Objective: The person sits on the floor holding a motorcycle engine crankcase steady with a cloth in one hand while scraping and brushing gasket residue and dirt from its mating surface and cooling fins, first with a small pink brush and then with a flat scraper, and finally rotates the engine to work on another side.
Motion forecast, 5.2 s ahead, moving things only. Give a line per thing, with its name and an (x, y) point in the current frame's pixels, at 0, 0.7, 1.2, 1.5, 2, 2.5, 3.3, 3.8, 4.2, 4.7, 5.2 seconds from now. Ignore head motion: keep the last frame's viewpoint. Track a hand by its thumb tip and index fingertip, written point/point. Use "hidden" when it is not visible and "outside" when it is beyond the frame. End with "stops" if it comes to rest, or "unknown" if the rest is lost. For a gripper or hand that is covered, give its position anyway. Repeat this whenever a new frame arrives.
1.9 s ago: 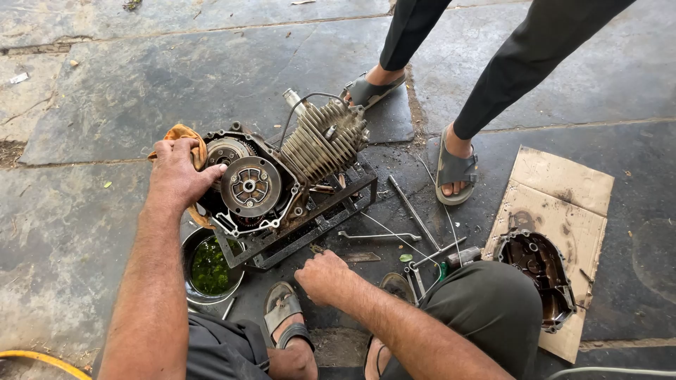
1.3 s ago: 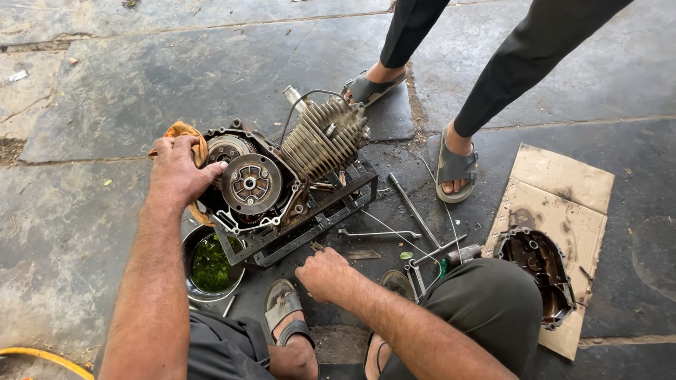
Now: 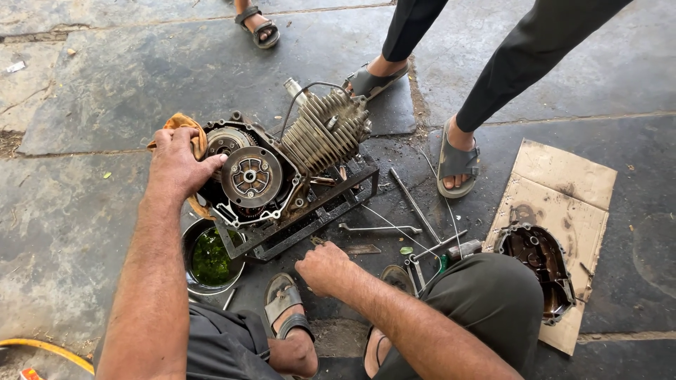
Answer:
pink toothbrush: hidden (227, 147) (227, 147) (227, 147) (227, 147) (229, 150) (327, 151) (315, 169) (296, 165) (302, 175) (326, 197)
left hand: (225, 160)/(193, 132) (227, 163)/(197, 138) (229, 163)/(197, 140) (229, 168)/(200, 132) (224, 151)/(151, 124) (214, 140)/(214, 133) (243, 152)/(219, 128) (230, 160)/(202, 140) (232, 166)/(204, 142) (230, 165)/(202, 141) (237, 165)/(208, 140)
right hand: (317, 283)/(310, 273) (320, 285)/(313, 274) (321, 286)/(313, 275) (321, 288)/(314, 276) (322, 283)/(315, 273) (317, 287)/(312, 275) (333, 181)/(331, 161) (334, 185)/(332, 178) (330, 188)/(316, 169) (327, 197)/(318, 178) (333, 202)/(334, 195)

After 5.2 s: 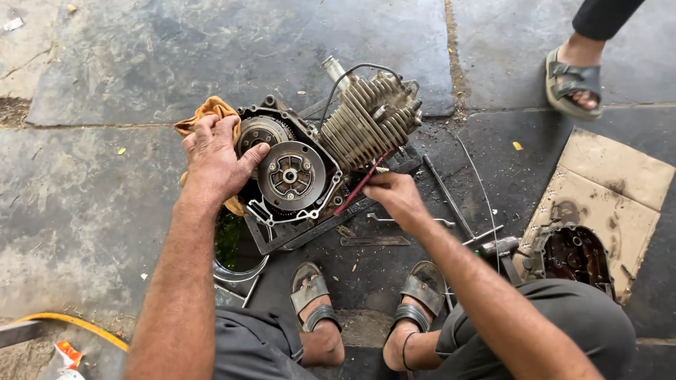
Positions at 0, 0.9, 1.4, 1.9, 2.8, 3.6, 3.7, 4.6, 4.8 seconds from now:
pink toothbrush: (360, 186) (383, 215) (356, 171) (338, 159) (363, 153) (342, 157) (356, 170) (347, 163) (337, 154)
right hand: (368, 191)/(368, 183) (377, 215)/(370, 215) (374, 190)/(367, 166) (363, 174)/(356, 160) (392, 168)/(375, 159) (376, 174)/(362, 163) (387, 187)/(371, 181) (368, 181)/(356, 173) (355, 174)/(349, 165)

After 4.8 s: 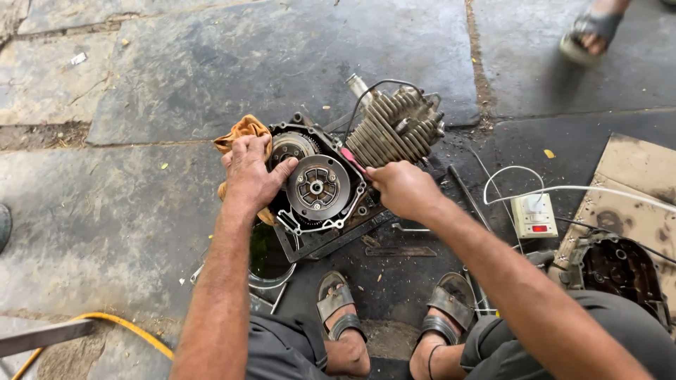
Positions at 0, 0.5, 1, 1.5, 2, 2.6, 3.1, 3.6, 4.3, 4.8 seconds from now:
pink toothbrush: (358, 165) (382, 155) (378, 178) (373, 150) (357, 161) (371, 174) (367, 170) (393, 181) (365, 221) (367, 226)
right hand: (376, 184)/(370, 174) (402, 166)/(395, 164) (406, 193)/(394, 190) (385, 178)/(380, 154) (378, 183)/(369, 166) (401, 191)/(383, 189) (404, 194)/(393, 190) (419, 196)/(406, 189) (367, 250)/(370, 226) (369, 251)/(371, 229)

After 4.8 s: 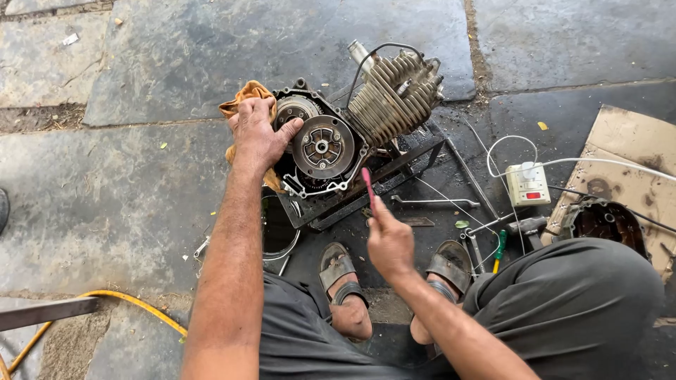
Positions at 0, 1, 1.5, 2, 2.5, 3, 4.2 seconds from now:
pink toothbrush: (371, 194) (365, 211) (355, 231) (389, 194) (372, 181) (380, 171) (381, 174)
right hand: (374, 218)/(375, 198) (368, 232)/(370, 211) (365, 248)/(361, 227) (386, 220)/(385, 196) (370, 197)/(372, 182) (380, 179)/(374, 173) (378, 188)/(376, 174)

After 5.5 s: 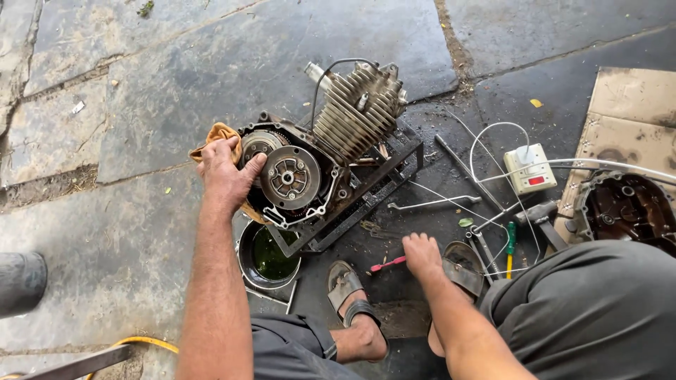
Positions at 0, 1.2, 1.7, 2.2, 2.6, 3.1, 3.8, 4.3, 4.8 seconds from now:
flat metal scraper blade: (393, 235) (389, 230) (414, 197) (412, 196) (430, 196) (429, 193) (423, 198) (416, 188) (418, 195)
right hand: (411, 250)/(408, 246) (393, 228)/(381, 219) (372, 192)/(371, 184) (392, 184)/(382, 181) (386, 186)/(383, 181) (385, 188)/(382, 182) (386, 183)/(369, 179) (370, 186)/(363, 181) (388, 185)/(381, 184)

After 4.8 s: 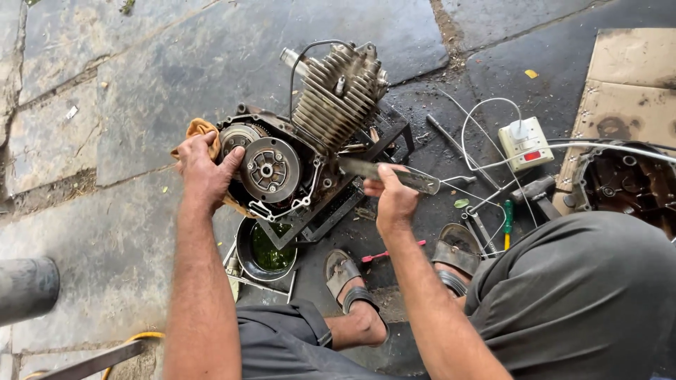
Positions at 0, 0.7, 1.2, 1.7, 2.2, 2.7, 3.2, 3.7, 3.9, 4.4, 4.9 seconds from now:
flat metal scraper blade: (389, 175) (374, 183) (382, 168) (375, 172) (372, 173) (366, 174) (377, 175) (389, 159) (401, 148) (393, 150) (374, 179)
left hand: (243, 153)/(212, 134) (247, 147)/(214, 130) (247, 146)/(215, 128) (247, 148)/(214, 129) (247, 147)/(216, 128) (249, 145)/(218, 127) (253, 145)/(220, 127) (257, 144)/(223, 127) stops
right hand: (380, 166)/(373, 165) (373, 172)/(366, 167) (377, 156)/(372, 148) (363, 160)/(361, 150) (361, 164)/(359, 154) (350, 168)/(348, 154) (366, 167)/(363, 158) (378, 152)/(377, 141) (391, 140)/(385, 134) (376, 141)/(372, 130) (361, 166)/(357, 157)

